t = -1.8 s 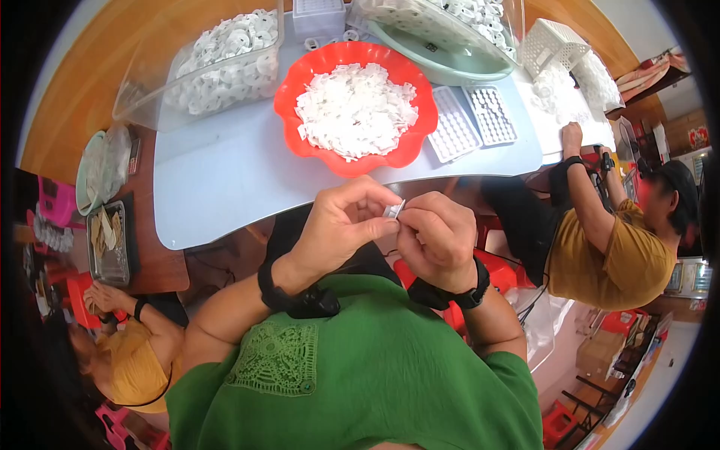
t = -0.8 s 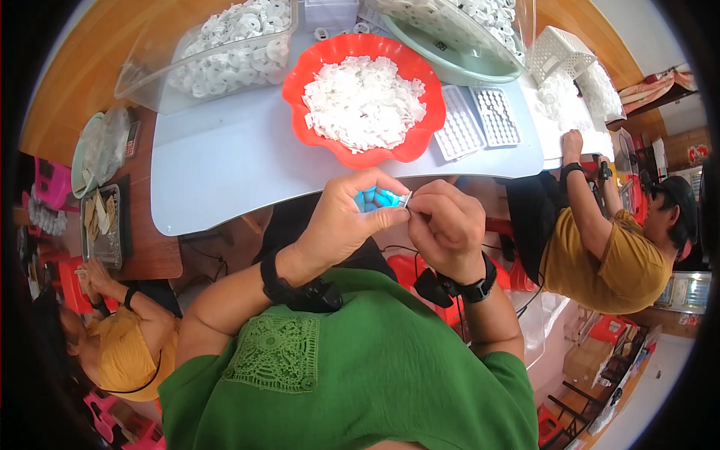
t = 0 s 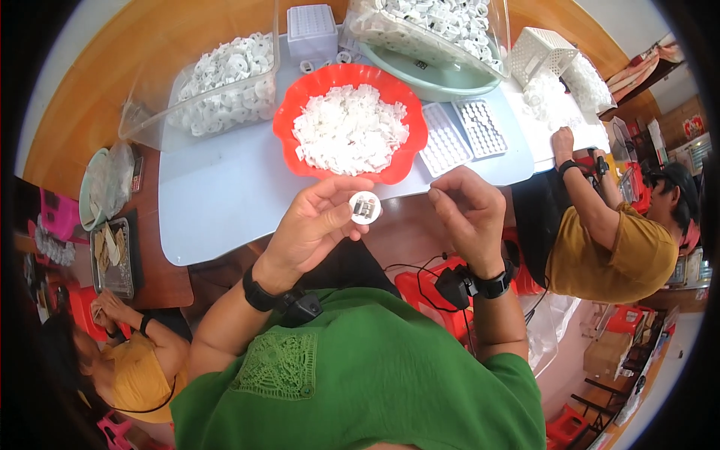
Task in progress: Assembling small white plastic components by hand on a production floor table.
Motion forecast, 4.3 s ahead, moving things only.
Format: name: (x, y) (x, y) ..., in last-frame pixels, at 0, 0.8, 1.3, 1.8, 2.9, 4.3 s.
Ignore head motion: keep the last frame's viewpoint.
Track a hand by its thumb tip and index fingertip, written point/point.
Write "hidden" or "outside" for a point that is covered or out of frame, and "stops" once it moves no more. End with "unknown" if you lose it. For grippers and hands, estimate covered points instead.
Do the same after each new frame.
round white plastic housing: (364, 207) (290, 180) (295, 178) (310, 180) (354, 207) (333, 203)
small white plastic battery cover: hidden hidden hidden (372, 139) (355, 211) hidden
left hand: (349, 202)/(366, 186) (273, 180)/(290, 168) (277, 177)/(294, 167) (292, 184)/(309, 165) (338, 205)/(354, 189) (324, 201)/(334, 184)
right hand: (437, 195)/(439, 192) (390, 135)/(378, 135) (387, 137)/(384, 134) (382, 141)/(378, 137) (377, 211)/(365, 203) (345, 206)/(356, 203)

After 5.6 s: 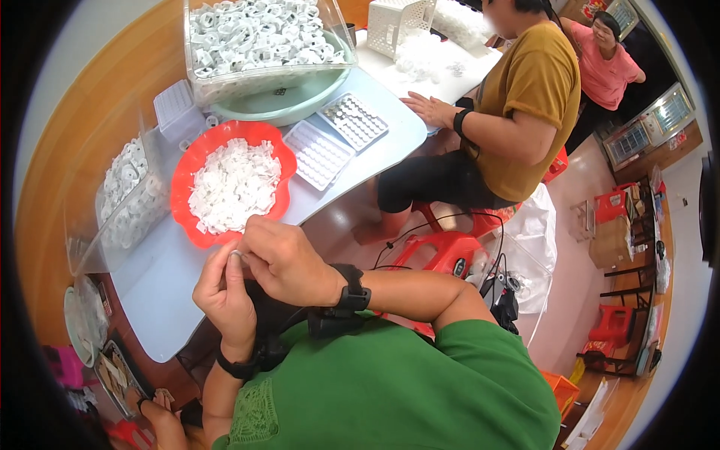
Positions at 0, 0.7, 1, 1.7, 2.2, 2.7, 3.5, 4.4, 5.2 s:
round white plastic housing: (237, 258) (252, 245) (244, 247) (230, 247) (125, 203) (146, 91) (122, 88) hidden hidden
left hand: (232, 257)/(233, 241) (240, 249)/(249, 230) (242, 248)/(247, 233) (230, 253)/(230, 235) (120, 213)/(124, 199) (132, 94)/(146, 88) (112, 93)/(121, 87) (130, 212)/(132, 196) (240, 228)/(258, 218)
right hand: (249, 257)/(253, 254) (261, 240)/(253, 235) (259, 249)/(252, 239) (235, 252)/(236, 246) (271, 226)/(267, 210) (311, 174)/(311, 170) (330, 156)/(330, 154) (279, 34)/(274, 28) (273, 234)/(257, 226)

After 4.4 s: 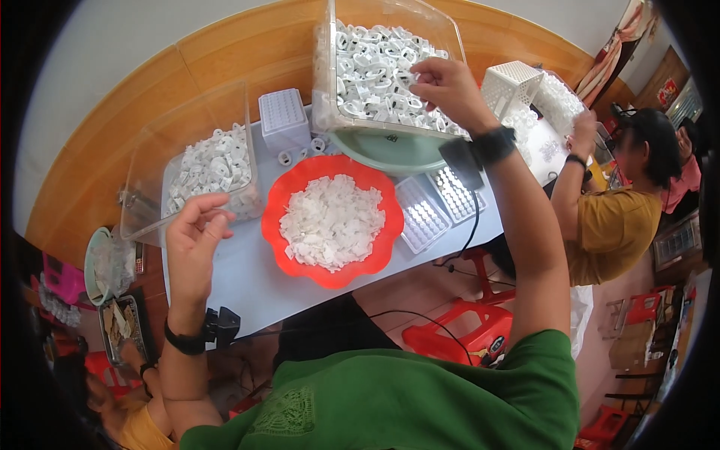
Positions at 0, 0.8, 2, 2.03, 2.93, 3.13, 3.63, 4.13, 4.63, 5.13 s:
round white plastic housing: hidden (359, 284) (337, 300) (337, 300) (344, 288) (343, 287) (350, 287) (355, 300) (353, 304) (360, 300)
left hand: (222, 217)/(227, 199) (339, 273)/(356, 266) (331, 298)/(345, 289) (329, 298)/(343, 288) (329, 286)/(348, 274) (328, 286)/(347, 274) (335, 285)/(353, 272) (342, 299)/(354, 289) stops
right hand: (417, 87)/(411, 78) (371, 288)/(354, 274) (434, 234)/(434, 233) (443, 226)/(442, 224) (451, 190)/(451, 189) (452, 189)/(451, 188) (424, 251)/(420, 243) (368, 302)/(370, 301) (364, 306)/(374, 307) (373, 305)/(381, 305)

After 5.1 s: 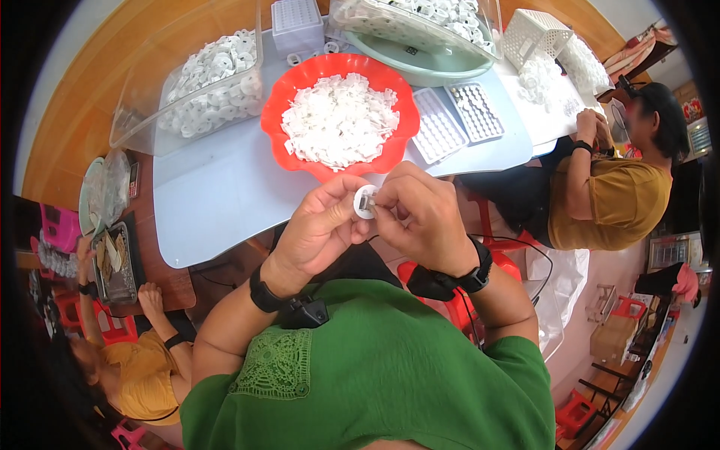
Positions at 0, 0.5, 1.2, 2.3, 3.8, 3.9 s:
round white plastic housing: (366, 201) (368, 201) (371, 211) (369, 191) (372, 216) (372, 216)
left hand: (350, 194)/(365, 187) (355, 193)/(369, 190) (360, 204)/(373, 196) (355, 188)/(375, 174) (371, 226)/(384, 210) (371, 224)/(383, 210)
right hand: (381, 209)/(391, 207) (383, 206)/(394, 206) (375, 217)/(380, 200) (478, 108)/(479, 108) (393, 232)/(394, 221) (394, 231)/(395, 221)

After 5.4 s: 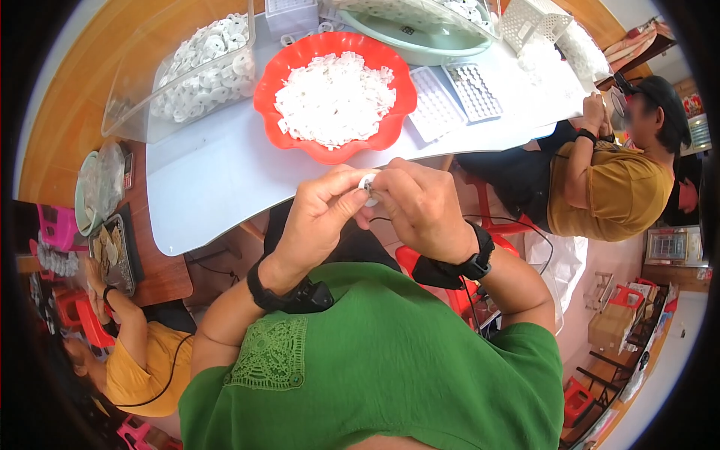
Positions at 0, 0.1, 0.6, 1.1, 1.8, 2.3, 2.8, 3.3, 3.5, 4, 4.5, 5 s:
round white plastic housing: (368, 189) (368, 191) (373, 189) (373, 195) (380, 194) (369, 194) (378, 198) (381, 200) (378, 203) (296, 181) (291, 167) (308, 176)
left hand: (365, 192)/(382, 176) (365, 194)/(383, 178) (369, 192)/(386, 177) (370, 195)/(387, 183) (372, 195)/(391, 178) (357, 198)/(376, 176) (379, 214)/(388, 187) (387, 222)/(387, 194) (385, 220)/(390, 194) (281, 184)/(305, 158) (274, 174)/(294, 145) (289, 180)/(315, 154)
right hand: (382, 193)/(386, 188) (382, 195)/(386, 190) (384, 199)/(391, 192) (388, 201)/(391, 193) (383, 194)/(386, 183) (386, 197)/(390, 183) (389, 213)/(393, 208) (390, 214)/(391, 204) (389, 218)/(390, 211) (379, 105)/(374, 104) (370, 94)/(370, 93) (334, 162)/(325, 151)

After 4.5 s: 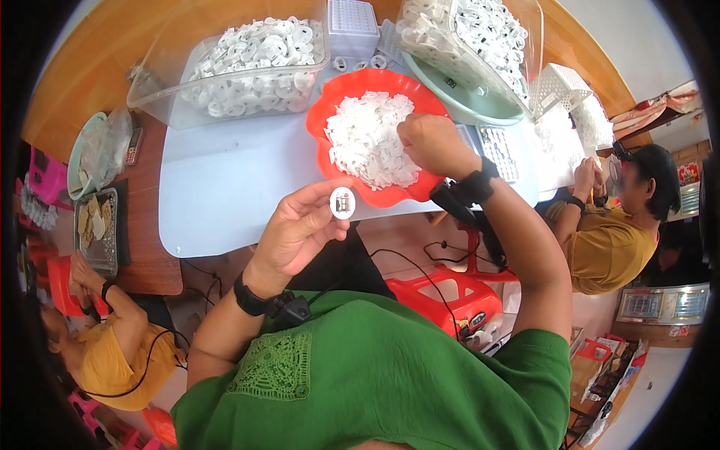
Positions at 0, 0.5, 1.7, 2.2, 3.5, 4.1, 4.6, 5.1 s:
round white plastic housing: (342, 202) (358, 215) (377, 228) (376, 221) (395, 228) (373, 227) (360, 219) (387, 214)
small white plastic battery cover: hidden (380, 211) (381, 229) (379, 223) hidden hidden hidden (390, 215)
left hand: (326, 207)/(346, 180) (343, 217)/(366, 195) (362, 230)/(379, 212) (371, 229)/(381, 206) (383, 229)/(395, 213) (365, 224)/(375, 215) (353, 214)/(363, 206) (371, 217)/(385, 203)
right hand: (412, 141)/(412, 140) (392, 210)/(388, 199) (389, 228)/(394, 220) (384, 227)/(396, 225) (396, 235)/(404, 229) (379, 234)/(386, 232) (372, 226)/(379, 223) (399, 216)/(397, 209)

